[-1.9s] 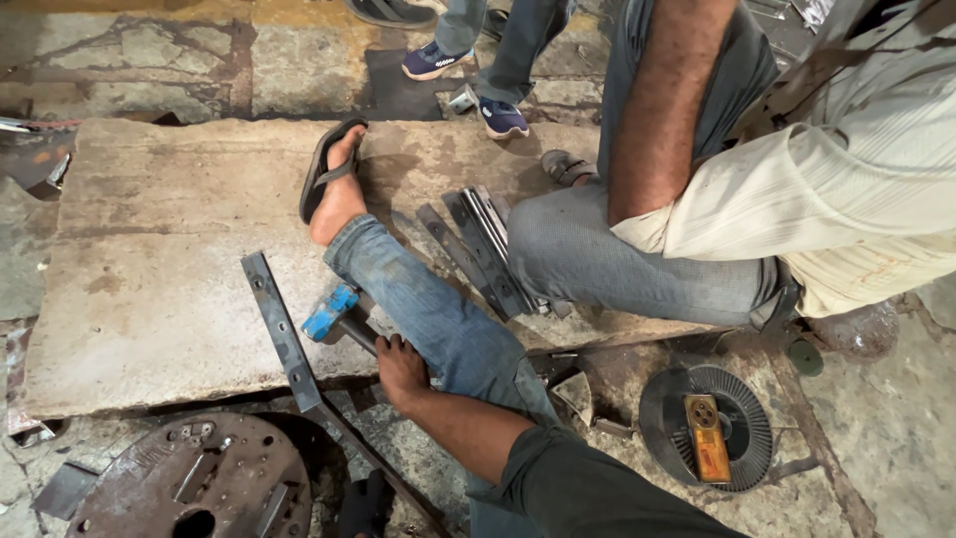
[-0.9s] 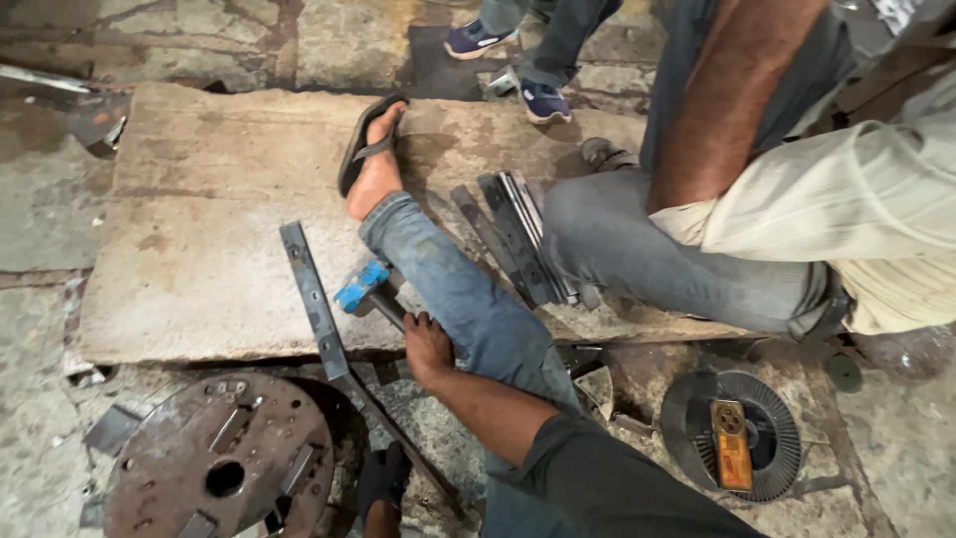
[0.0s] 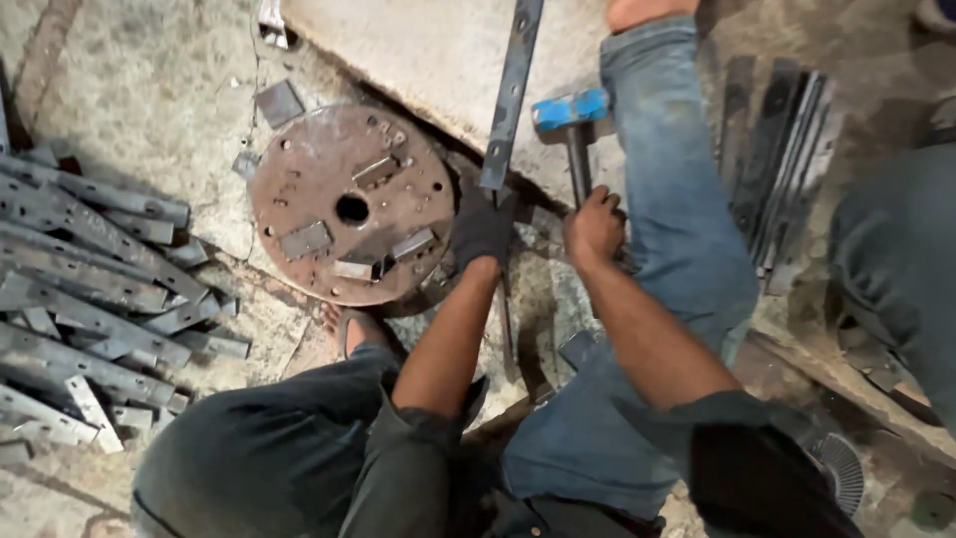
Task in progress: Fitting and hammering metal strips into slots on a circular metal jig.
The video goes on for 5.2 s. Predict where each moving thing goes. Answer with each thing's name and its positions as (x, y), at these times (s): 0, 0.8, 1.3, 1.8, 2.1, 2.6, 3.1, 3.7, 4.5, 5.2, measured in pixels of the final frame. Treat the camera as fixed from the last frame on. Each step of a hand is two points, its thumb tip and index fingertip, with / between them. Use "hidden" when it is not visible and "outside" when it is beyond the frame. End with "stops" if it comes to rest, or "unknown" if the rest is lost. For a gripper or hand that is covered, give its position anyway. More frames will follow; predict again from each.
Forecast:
blue-headed hammer: (578, 161) (574, 161) (541, 115) (528, 133) (571, 153) (564, 123) (571, 126) (566, 129) (551, 100) (533, 86)
flat gray metal strip with holes: (512, 87) (479, 80) (466, 96) (477, 77) (539, 30) outside outside outside (477, 87) (475, 87)
left hand: (509, 191)/(458, 173) (488, 156)/(472, 132) (497, 174)/(471, 136) (511, 176)/(480, 134) (519, 166)/(496, 130) (523, 142)/(494, 69) (511, 135)/(507, 97) (504, 131)/(505, 99) (487, 182)/(487, 141) (491, 183)/(487, 144)
right hand: (575, 211)/(595, 198) (571, 213)/(590, 207) (540, 163)/(546, 165) (536, 182)/(553, 195) (562, 203)/(584, 184) (552, 172)/(566, 187) (555, 171)/(567, 189) (552, 174)/(562, 190) (538, 149)/(554, 157) (530, 123)/(555, 141)

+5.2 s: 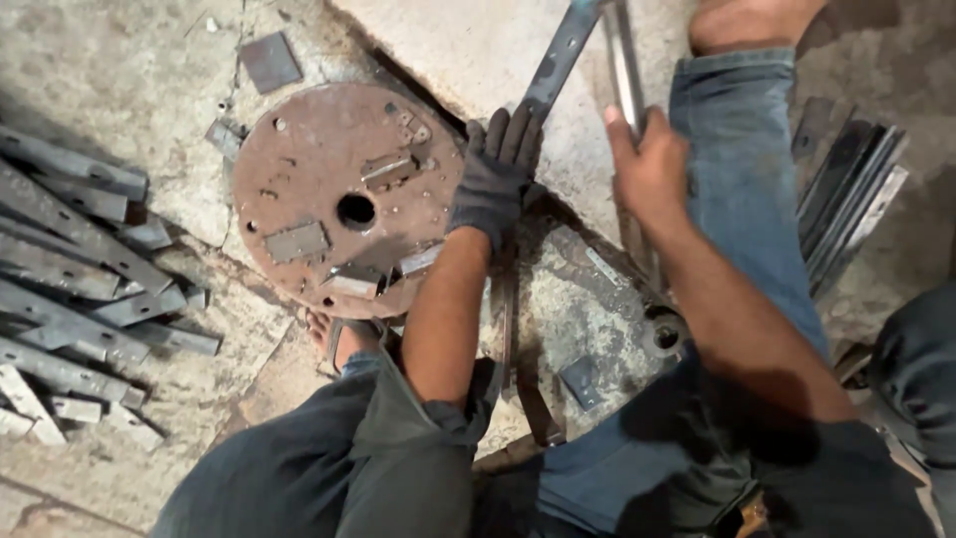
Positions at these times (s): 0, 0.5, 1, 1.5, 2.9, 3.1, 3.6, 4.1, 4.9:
blue-headed hammer: (623, 67) (643, 46) (633, 75) (599, 104) (626, 161) (629, 170) (625, 178) stops
flat gray metal strip with holes: (557, 63) (568, 62) (567, 60) (552, 79) (602, 26) (608, 22) (561, 84) (528, 196) (619, 224)
long rusty metal bar: (509, 314) (509, 314) (509, 314) (509, 314) (509, 314) (509, 314) (509, 314) (509, 314) (521, 262)
left hand: (534, 166)/(539, 120) (537, 172)/(542, 127) (551, 182)/(546, 118) (544, 160)/(543, 114) (552, 157)/(528, 136) (554, 151)/(523, 142) (545, 191)/(512, 180) (512, 263)/(523, 299) (538, 293)/(512, 289)
right hand: (607, 112)/(628, 135) (630, 50)/(648, 75) (616, 126)/(629, 137) (598, 155)/(620, 175) (609, 218)/(640, 216) (610, 234)/(640, 228) (592, 294)/(615, 272) (552, 211)/(542, 206) (608, 322)/(592, 297)

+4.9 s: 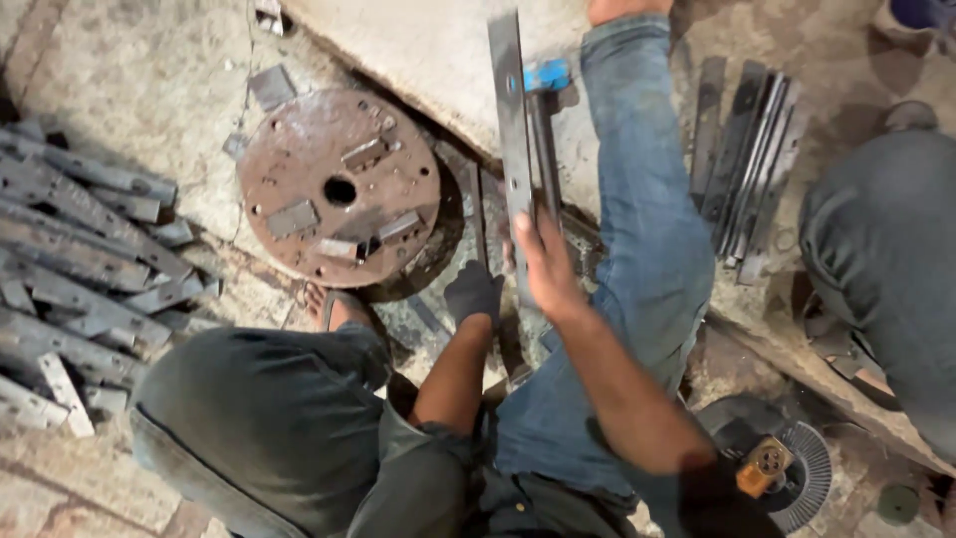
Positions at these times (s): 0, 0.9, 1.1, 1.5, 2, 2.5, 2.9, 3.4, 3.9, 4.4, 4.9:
flat gray metal strip with holes: (514, 142) (514, 166) (513, 168) (509, 168) (525, 177) stops
long rusty metal bar: (482, 247) (489, 210) (498, 192) (503, 190) (509, 207) (507, 208) (506, 205) (506, 207) stops
left hand: (502, 276)/(480, 277) (490, 227)/(485, 210) (503, 216)/(494, 191) (504, 214)/(496, 185) (505, 209)/(497, 181) stops
right hand: (521, 221)/(513, 214) (521, 222)/(519, 204) (518, 215)/(518, 198) (516, 211)/(517, 196) (533, 204)/(520, 195) (531, 202)/(518, 193) stops

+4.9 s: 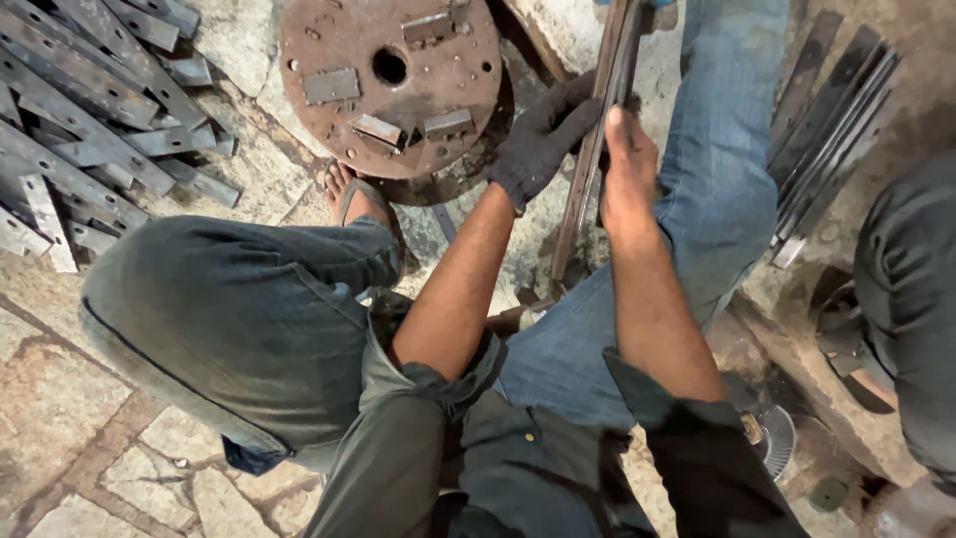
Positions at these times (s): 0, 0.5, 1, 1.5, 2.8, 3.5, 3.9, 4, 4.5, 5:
blue-headed hammer: (647, 18) (647, 18) (647, 18) (617, 18) outside outside (664, 5) (640, 6) outside outside
flat gray metal strip with holes: (623, 82) (586, 97) (567, 88) (551, 51) outside outside outside outside outside outside
long rusty metal bar: (593, 123) (561, 127) (525, 155) (526, 188) stops
left hand: (593, 108)/(593, 78) (562, 137)/(553, 118) (524, 177)/(511, 177) (539, 112)/(547, 138) (582, 40)/(572, 83) (562, 57)/(539, 34) (568, 88)/(561, 29) (564, 86)/(564, 20) (571, 15)/(541, 51) (565, 12)/(538, 50)
right hand: (618, 115)/(601, 108) (581, 132)/(586, 120) (555, 119)/(575, 111) (598, 80)/(634, 69) (615, 46)/(601, 64) (616, 52)/(605, 73) (593, 71)/(608, 78) (583, 87)/(605, 90) (617, 13)/(643, 16) outside

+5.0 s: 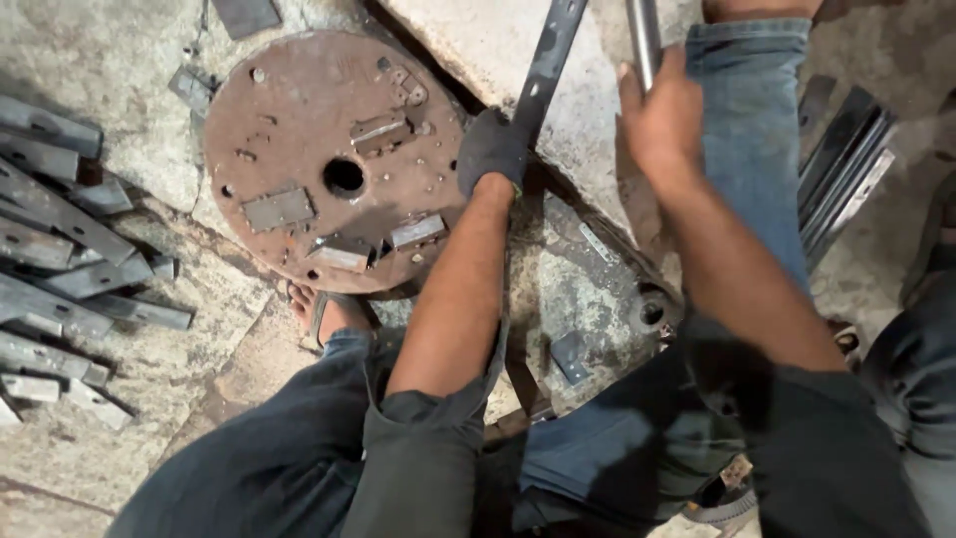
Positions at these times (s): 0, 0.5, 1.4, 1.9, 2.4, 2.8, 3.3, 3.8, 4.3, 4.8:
blue-headed hammer: (645, 42) (672, 28) (610, 54) (590, 88) (611, 56) (649, 11) (637, 8) (626, 151) (647, 173) (647, 173)
flat gray metal strip with holes: (548, 63) (542, 61) (539, 57) (530, 82) (541, 65) (542, 54) (535, 47) (531, 36) (540, 144) (585, 176)
left hand: (536, 100)/(504, 127) (531, 106)/(503, 132) (532, 98)/(502, 126) (533, 98)/(501, 125) (530, 100)/(500, 127) (528, 101)/(497, 129) (530, 98)/(500, 127) (512, 133)/(495, 144) (547, 251)/(530, 264) (506, 262)/(478, 263)
right hand: (629, 67)/(662, 61) (635, 34)/(669, 26) (598, 96)/(626, 94) (591, 137)/(616, 136) (605, 100)/(632, 98) (620, 33)/(650, 24) (613, 36)/(651, 23) (598, 152)/(591, 183) (556, 177)/(584, 156) (570, 222)/(568, 192)

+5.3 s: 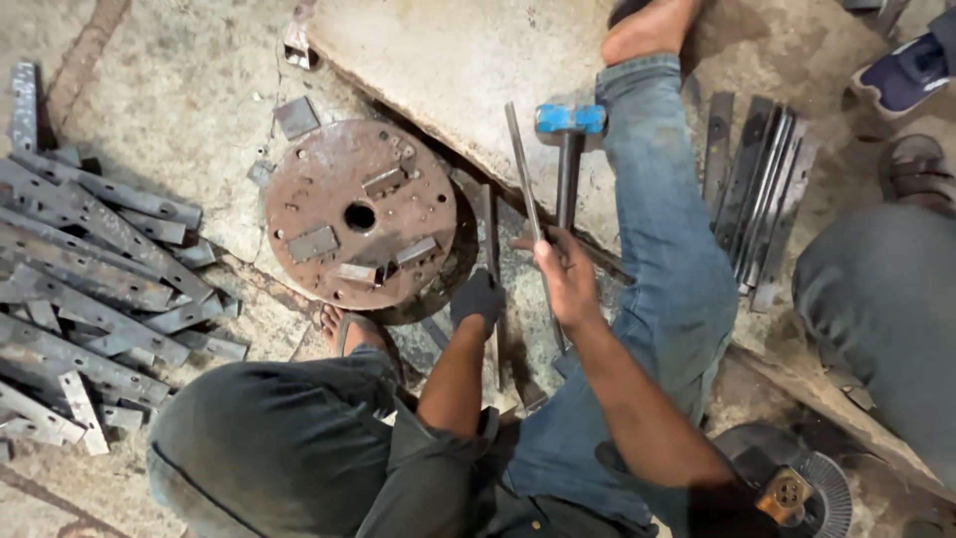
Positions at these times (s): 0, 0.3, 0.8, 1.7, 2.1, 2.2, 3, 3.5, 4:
flat gray metal strip with holes: (532, 217) (543, 207) (543, 202) (551, 196) (549, 191) (549, 189) (546, 192) (546, 190) (525, 204)
long rusty metal bar: (494, 276) (495, 284) (519, 224) (522, 237) (519, 236) (520, 234) (519, 234) (520, 232) (483, 239)
left hand: (500, 285)/(488, 285) (497, 283)/(488, 278) (521, 212)/(510, 186) (527, 207)/(526, 184) (526, 204)/(524, 183) (526, 204)/(524, 182) (528, 205)/(523, 184) (530, 203)/(523, 182) (496, 239)/(486, 229)
right hand: (542, 244)/(534, 233) (545, 233)/(541, 225) (550, 220)/(542, 217) (556, 213)/(546, 209) (556, 210)/(546, 204) (557, 209)/(546, 204) (553, 208)/(546, 203) (552, 207)/(545, 201) (519, 222)/(530, 209)

